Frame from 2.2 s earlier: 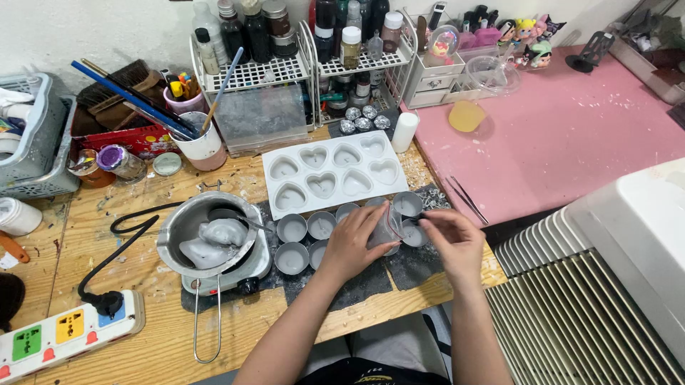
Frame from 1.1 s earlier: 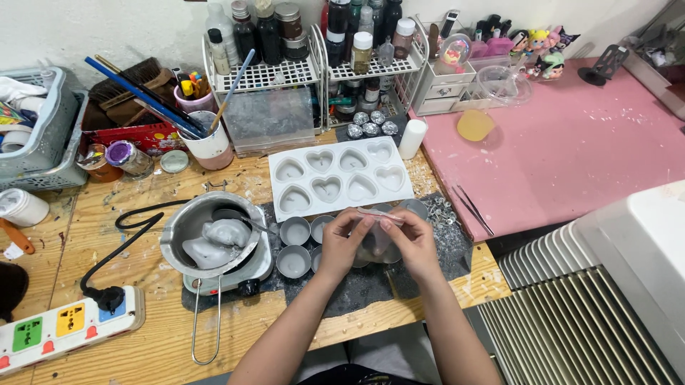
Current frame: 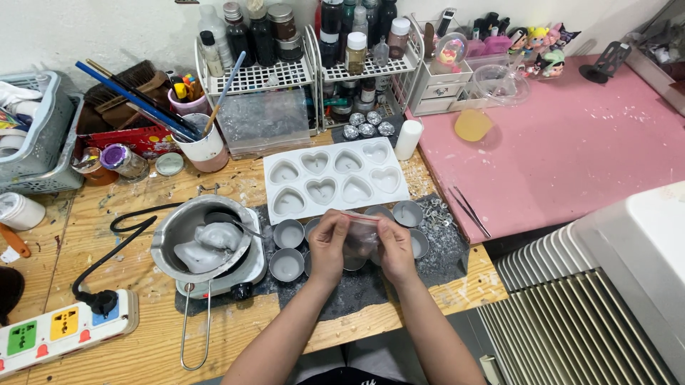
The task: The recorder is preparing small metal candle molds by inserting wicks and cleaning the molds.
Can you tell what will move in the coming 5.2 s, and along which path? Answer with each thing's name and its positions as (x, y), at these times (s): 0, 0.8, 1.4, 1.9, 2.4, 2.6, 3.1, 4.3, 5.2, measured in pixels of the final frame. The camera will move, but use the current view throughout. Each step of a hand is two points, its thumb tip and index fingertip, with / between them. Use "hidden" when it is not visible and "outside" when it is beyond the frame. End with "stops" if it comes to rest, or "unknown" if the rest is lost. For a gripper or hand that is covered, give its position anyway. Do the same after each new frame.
small clear zip bag of wick tabs: (362, 236) (441, 164) (427, 173) (434, 191) (400, 200) stops
steel melting pot with wire handle: (202, 237) (202, 237) (202, 237) (202, 237) (184, 255) (188, 254) stops
metal spoon: (238, 224) (238, 224) (238, 224) (238, 224) (200, 242) (203, 244) (205, 263) (196, 272) (213, 266)
left hand: (346, 220)/(354, 223) (348, 214)/(357, 209) (330, 234)/(346, 230) (179, 321)/(232, 305) (209, 314)/(224, 323) (212, 315)/(224, 328) stops
right hand: (382, 222)/(362, 223) (446, 166)/(452, 168) (440, 175)/(458, 165) (406, 186)/(416, 173) (222, 249)/(208, 239) (218, 247)/(210, 240) (225, 283)/(214, 277) (213, 273)/(208, 270) (229, 267)/(225, 264)

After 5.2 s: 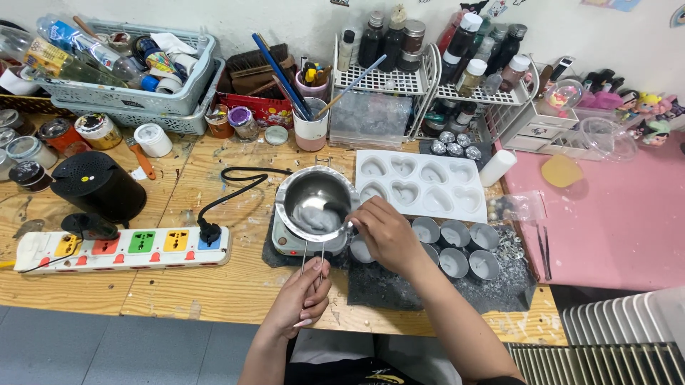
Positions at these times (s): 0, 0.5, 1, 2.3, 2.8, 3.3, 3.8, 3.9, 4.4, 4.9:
metal spoon: (341, 216) (348, 215) (351, 217) (335, 206) (351, 202) (332, 206) (334, 215) (331, 221) (335, 214) (330, 214)
right hand: (353, 222)/(352, 218) (371, 199)/(359, 207) (389, 194)/(378, 205) (341, 209)/(339, 208) (372, 191)/(367, 197) (338, 218)/(339, 211) (345, 211)/(343, 203) (338, 222)/(335, 216) (346, 229)/(344, 221) (336, 222)/(334, 215)

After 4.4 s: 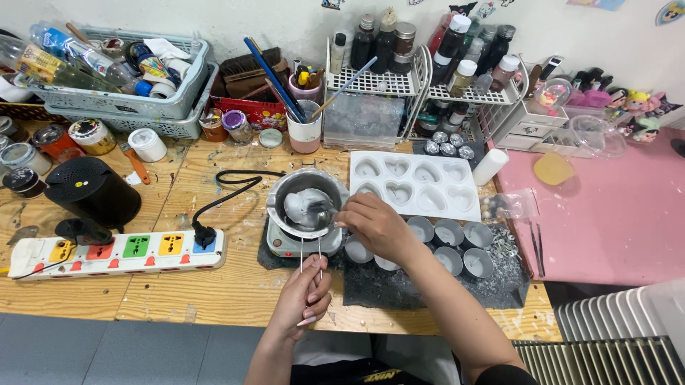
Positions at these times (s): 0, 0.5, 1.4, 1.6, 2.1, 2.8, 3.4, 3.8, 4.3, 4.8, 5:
metal spoon: (329, 213) (323, 213) (332, 205) (330, 222) (343, 204) (336, 190) (334, 198) (323, 203) (333, 204) (324, 217) (328, 208)
right hand: (340, 228)/(337, 219) (330, 220)/(327, 214) (340, 218)/(337, 210) (350, 244)/(338, 237) (357, 230)/(352, 219) (354, 187)/(345, 189) (349, 186)/(344, 191) (335, 206)/(331, 201) (349, 199)/(342, 202) (332, 217)/(327, 210) (337, 215)/(333, 212)

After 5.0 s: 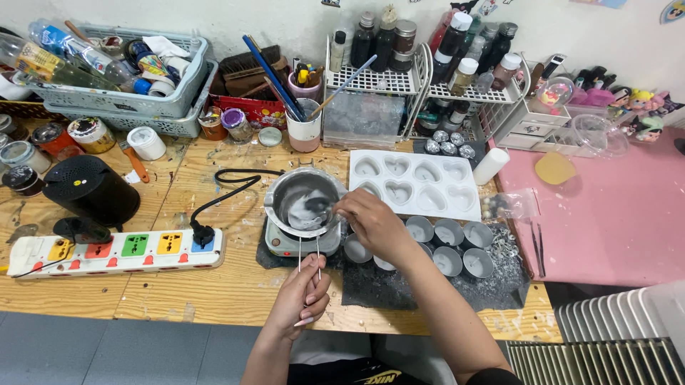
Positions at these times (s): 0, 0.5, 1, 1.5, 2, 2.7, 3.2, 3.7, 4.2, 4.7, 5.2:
steel melting pot with wire handle: (306, 201) (307, 202) (307, 203) (308, 204) (318, 209) stops
metal spoon: (329, 207) (330, 210) (329, 200) (346, 191) (393, 198) (473, 253) (460, 241) (492, 242) (457, 207) (439, 214) (435, 216)
small round metal candle mold: (358, 248) (358, 248) (358, 248) (358, 248) (358, 248) (373, 248) (413, 255) (455, 213) (441, 210) stops
left hand: (312, 260)/(322, 267) (314, 262)/(324, 266) (314, 262)/(324, 267) (311, 263)/(323, 268) (293, 287)/(335, 268) (368, 273)/(365, 264) (400, 280)/(391, 270) (448, 233)/(432, 220) (437, 230)/(433, 193) (434, 228)/(433, 192) (431, 227)/(429, 195)
right hand: (338, 215)/(334, 212) (341, 210)/(336, 207) (343, 212)/(338, 208) (367, 205)/(358, 201) (425, 208)/(412, 198) (523, 277)/(503, 265) (488, 276)/(481, 260) (490, 277)/(486, 254) (473, 219)/(464, 206) (444, 213)/(453, 216) (440, 219)/(441, 214)

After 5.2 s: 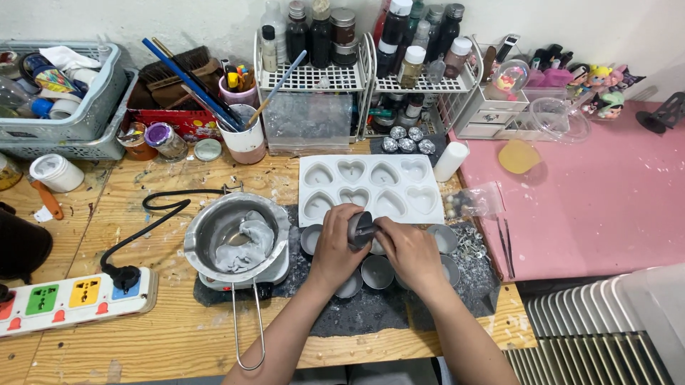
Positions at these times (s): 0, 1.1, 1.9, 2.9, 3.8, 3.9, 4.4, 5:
metal spoon: (370, 230) (354, 238) (351, 237) (370, 236) (315, 376) (308, 323) (366, 264) (364, 238)
small round metal candle mold: (361, 230) (345, 243) (345, 241) (355, 239) (366, 230) (389, 235) (367, 231) (356, 233)
left hand: (369, 241)/(360, 207) (322, 221)/(344, 230) (324, 222)/(343, 232) (345, 225)/(356, 227) (353, 218)/(372, 225) (367, 227)/(378, 224) (360, 224)/(368, 223) (336, 213)/(360, 218)
right hand: (376, 233)/(378, 226) (375, 248)/(370, 237) (372, 250)/(368, 242) (370, 248)/(374, 245) (326, 372)/(336, 369) (315, 321)/(323, 318) (365, 264)/(369, 285) (383, 241)/(384, 236)

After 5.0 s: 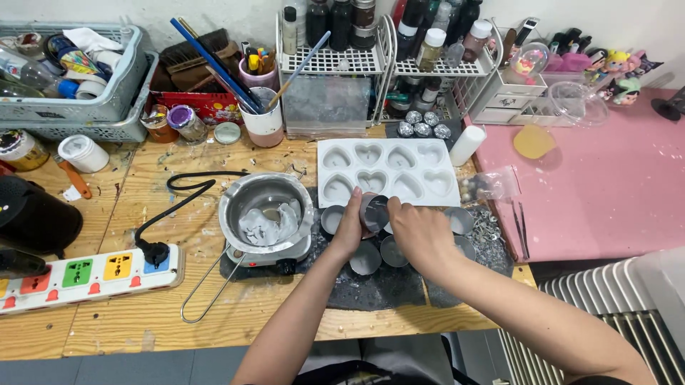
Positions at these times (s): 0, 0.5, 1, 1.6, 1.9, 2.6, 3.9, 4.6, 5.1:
metal spoon: (384, 214) (381, 217) (380, 215) (387, 217) (387, 197) (291, 193) (386, 226) (392, 224) (427, 237)
small round metal candle mold: (374, 212) (372, 215) (373, 220) (379, 219) (374, 210) hidden (378, 226) (384, 226) (372, 208)
left hand: (354, 191)/(378, 198) (353, 197)/(377, 207) (361, 197)/(382, 210) (363, 198)/(384, 216) (354, 195)/(376, 205) (371, 208)/(376, 212) (366, 199)/(387, 217) (375, 199)/(389, 224) (353, 187)/(379, 202)
right hand: (403, 217)/(403, 212) (383, 217)/(390, 226) (400, 232)/(394, 226) (383, 226)/(389, 235) (382, 200)/(390, 220) (291, 207)/(310, 189) (408, 229)/(410, 226) (408, 244)/(402, 239) (399, 212)/(402, 235)

